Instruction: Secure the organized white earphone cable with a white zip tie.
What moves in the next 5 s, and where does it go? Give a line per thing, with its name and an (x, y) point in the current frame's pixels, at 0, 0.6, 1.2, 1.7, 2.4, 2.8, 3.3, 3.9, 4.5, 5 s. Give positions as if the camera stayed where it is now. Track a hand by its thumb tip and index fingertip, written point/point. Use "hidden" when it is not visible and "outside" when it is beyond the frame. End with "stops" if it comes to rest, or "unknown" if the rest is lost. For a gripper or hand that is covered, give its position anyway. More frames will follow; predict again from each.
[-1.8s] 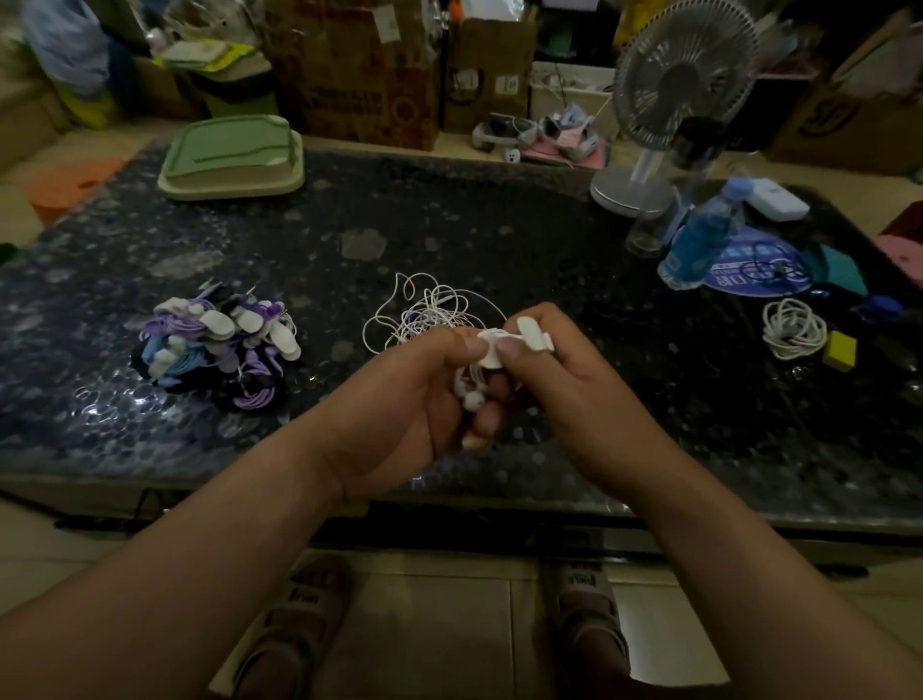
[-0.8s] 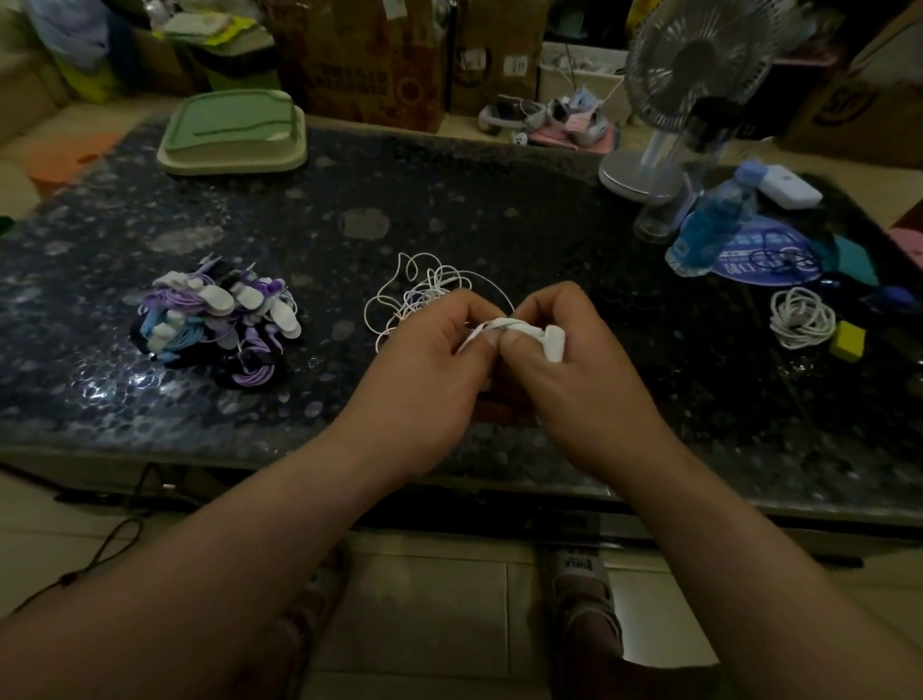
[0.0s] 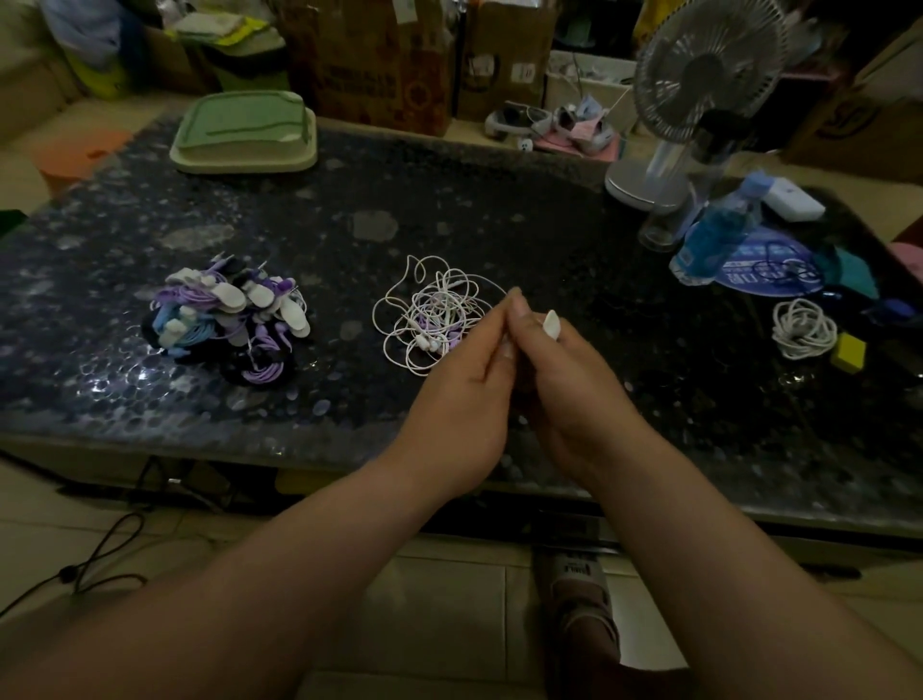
coiled white earphones with white tie: (545, 326) (479, 327) (471, 326) (479, 337) (494, 345) (492, 349) (479, 340) (368, 346) (244, 315) (231, 316)
left hand: (514, 338)/(528, 294) (465, 319)/(482, 310) (461, 317)/(479, 307) (476, 339)/(494, 321) (497, 347)/(512, 329) (490, 335)/(504, 330) (451, 343)/(492, 321) (352, 340)/(365, 316) (193, 302)/(184, 276) (187, 329)/(184, 313)
right hand: (507, 298)/(485, 324) (480, 360)/(500, 360) (497, 358)/(479, 395) (504, 343)/(505, 353) (522, 326)/(516, 340) (518, 330)/(512, 341) (512, 306)/(504, 323) (381, 316)/(376, 332) (255, 298)/(266, 305) (256, 308)/(250, 320)

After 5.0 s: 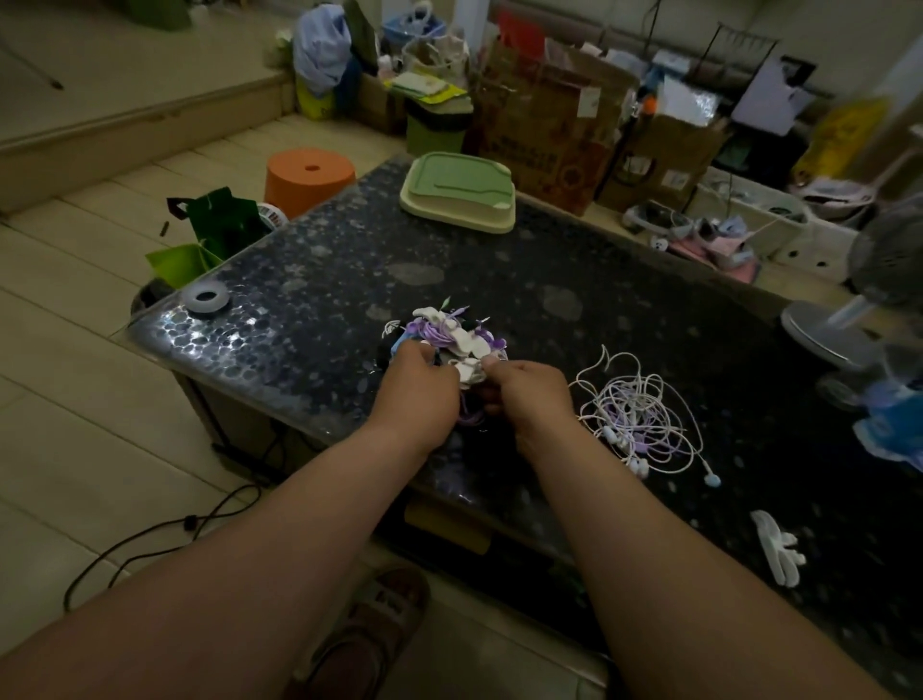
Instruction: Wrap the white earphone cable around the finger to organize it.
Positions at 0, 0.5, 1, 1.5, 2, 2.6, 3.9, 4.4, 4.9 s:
coiled white earphones with white tie: (466, 364) (471, 383) stops
white earphone cable: (635, 408) (645, 410) (655, 411) (710, 407) (737, 477) (705, 468) (727, 515) (736, 509) (789, 497)
left hand: (445, 370)/(452, 358) (573, 373)/(582, 365) (615, 443)/(609, 448) (675, 411)/(656, 364) (702, 416)/(717, 430) (687, 368)/(697, 382) (760, 474)/(740, 505) (755, 472)/(730, 501) (739, 504)/(714, 519)
right hand: (483, 361)/(479, 371) (633, 392)/(624, 395) (676, 412)/(682, 421) (812, 359)/(773, 370) (847, 406)/(777, 456) (774, 464)/(772, 507) (872, 490)/(881, 550) (816, 472)/(793, 506) (879, 477)/(907, 531)

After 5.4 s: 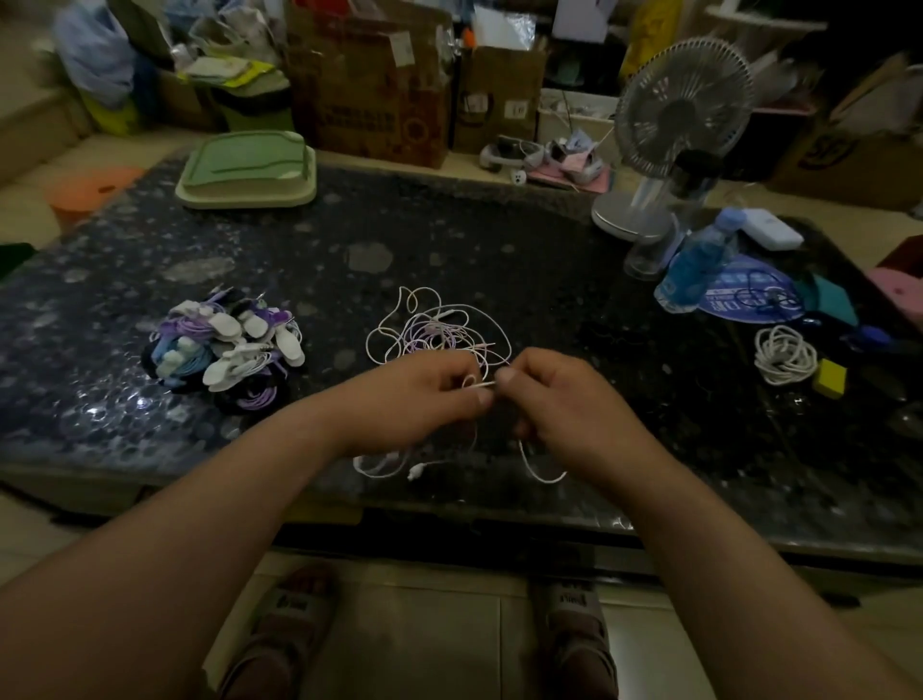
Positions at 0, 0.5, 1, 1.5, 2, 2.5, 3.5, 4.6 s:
white earphone cable: (480, 385) (468, 386) (483, 405) (494, 411) (469, 403) (467, 390) (469, 389) (486, 360)
left hand: (486, 393)/(469, 408) (468, 366)/(477, 353) (489, 371)/(484, 404) (452, 366)/(448, 357) (468, 376)/(470, 392) (475, 402)/(469, 391) (457, 359)/(453, 376) (459, 335)/(472, 356)
right hand: (497, 372)/(499, 399) (504, 337)/(507, 385) (541, 355)/(535, 376) (536, 315)/(533, 365) (537, 323)/(523, 341) (474, 380)/(479, 413) (495, 372)/(495, 398) (549, 341)/(529, 353)

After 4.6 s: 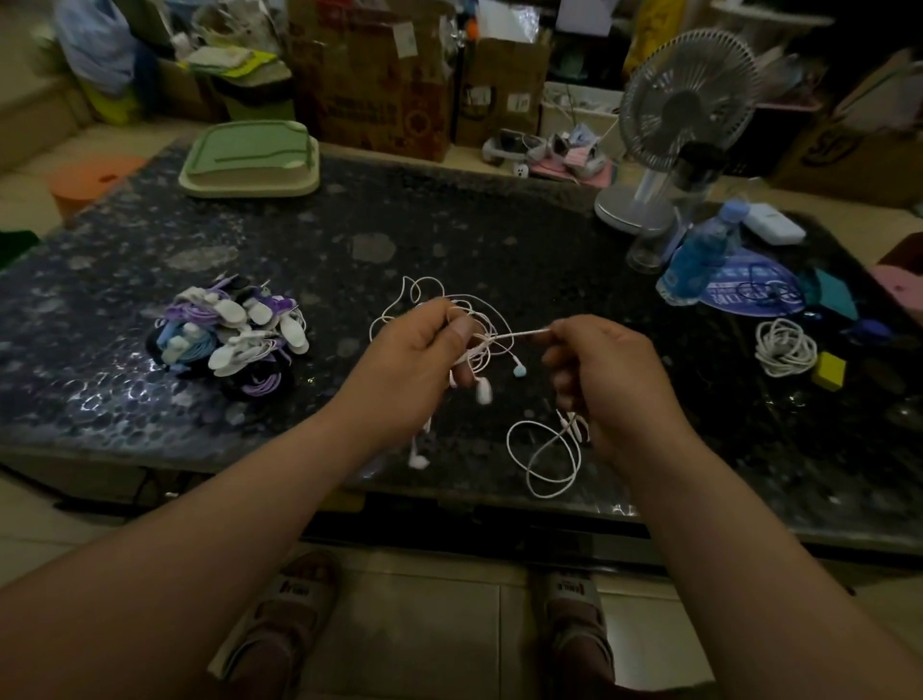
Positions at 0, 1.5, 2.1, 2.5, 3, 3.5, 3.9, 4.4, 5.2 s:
white earphone cable: (490, 346) (460, 379) (485, 389) (487, 392) (479, 351) (494, 370) (491, 354) (503, 339) (489, 331)
left hand: (464, 322)/(477, 342) (431, 324)/(445, 343) (466, 421)/(448, 414) (476, 369)/(478, 359) (422, 312)/(429, 326) (433, 347)/(450, 321) (476, 351)/(467, 354) (481, 403)/(472, 370) (449, 324)/(438, 360)
right hand: (552, 328)/(533, 341) (478, 403)/(473, 413) (509, 340)/(511, 368) (487, 349)/(483, 367) (527, 348)/(528, 366) (545, 305)/(530, 328) (512, 324)/(515, 361) (563, 296)/(555, 357) (537, 318)/(536, 353)

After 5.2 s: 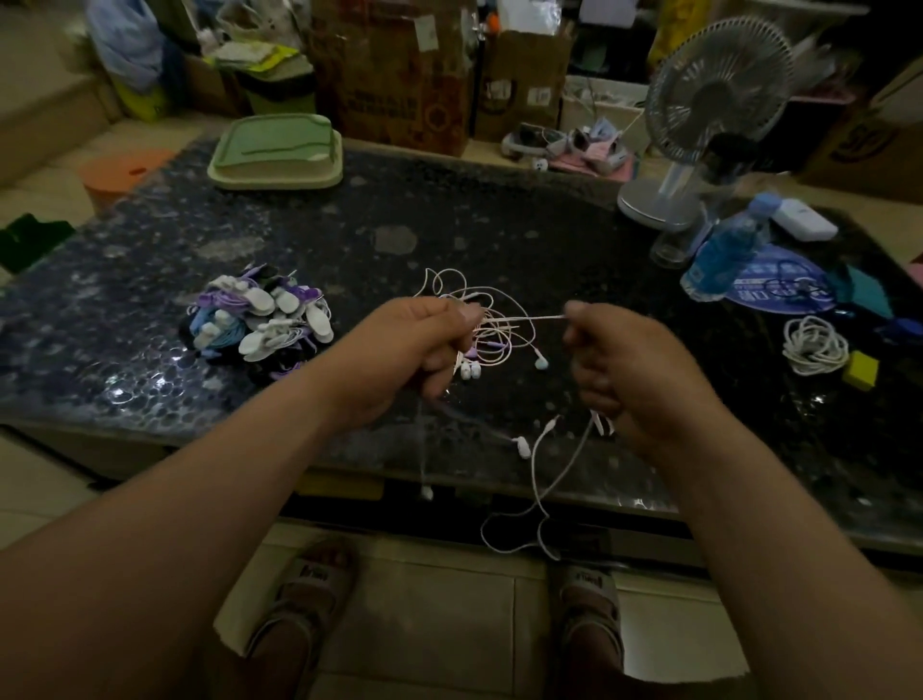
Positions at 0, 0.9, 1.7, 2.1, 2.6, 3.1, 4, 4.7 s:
white earphone cable: (516, 320) (544, 377) (511, 350) (477, 350) (512, 402) (486, 328) (511, 375) (518, 385)
left hand: (477, 313)/(466, 348) (492, 350)/(498, 380) (508, 355)/(541, 321) (473, 333)/(494, 292) (503, 411)/(538, 401) (480, 319)/(500, 283) (498, 385)/(538, 366) (506, 403)/(553, 376)
right hand: (564, 309)/(563, 343) (561, 311)/(570, 286) (535, 325)/(520, 342) (497, 362)/(480, 373) (520, 363)/(517, 367) (490, 365)/(469, 381) (524, 352)/(528, 361) (541, 331)/(537, 343)

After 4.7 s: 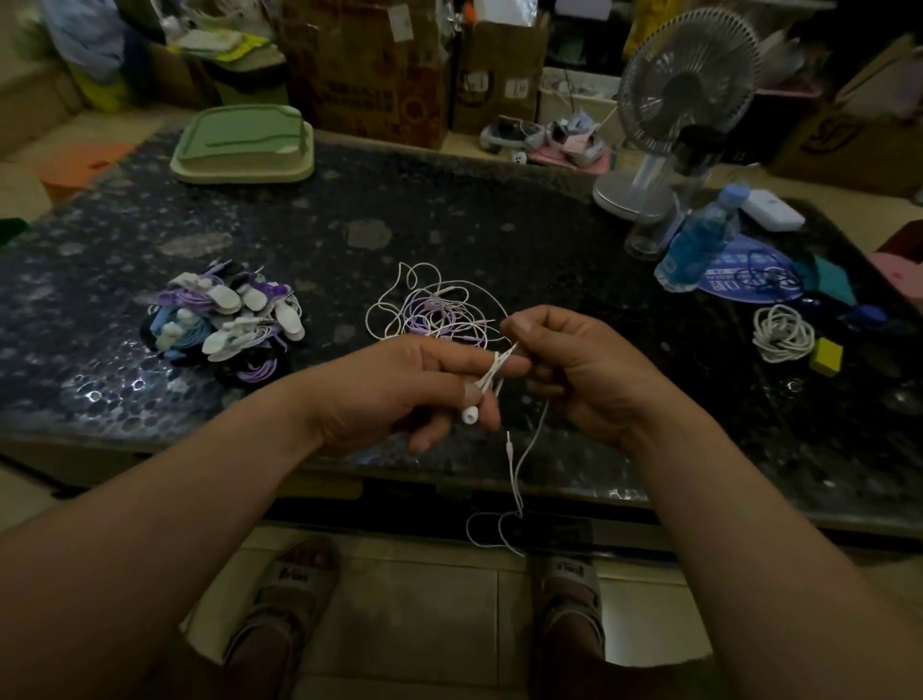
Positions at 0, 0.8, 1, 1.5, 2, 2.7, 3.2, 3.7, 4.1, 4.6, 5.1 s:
white earphone cable: (489, 380) (463, 355) (475, 390) (462, 339) (485, 415) (461, 369) (479, 397) (436, 308) (467, 376) (503, 384) (429, 307)
left hand: (476, 398)/(523, 370) (454, 365)/(485, 329) (461, 401)/(498, 399) (455, 348)/(483, 310) (471, 430)/(512, 420) (450, 381)/(483, 374) (466, 414)/(518, 393) (431, 321)/(454, 281) (465, 384)/(496, 382) (502, 396)/(539, 386) (427, 305)/(449, 289)
right hand: (511, 324)/(507, 336) (470, 395)/(479, 426) (492, 372)/(497, 387) (474, 379)/(464, 402) (495, 356)/(504, 374) (476, 407)/(472, 420) (504, 355)/(499, 364) (453, 398)/(432, 399) (479, 373)/(484, 381) (497, 348)/(498, 363) (449, 371)/(434, 394)

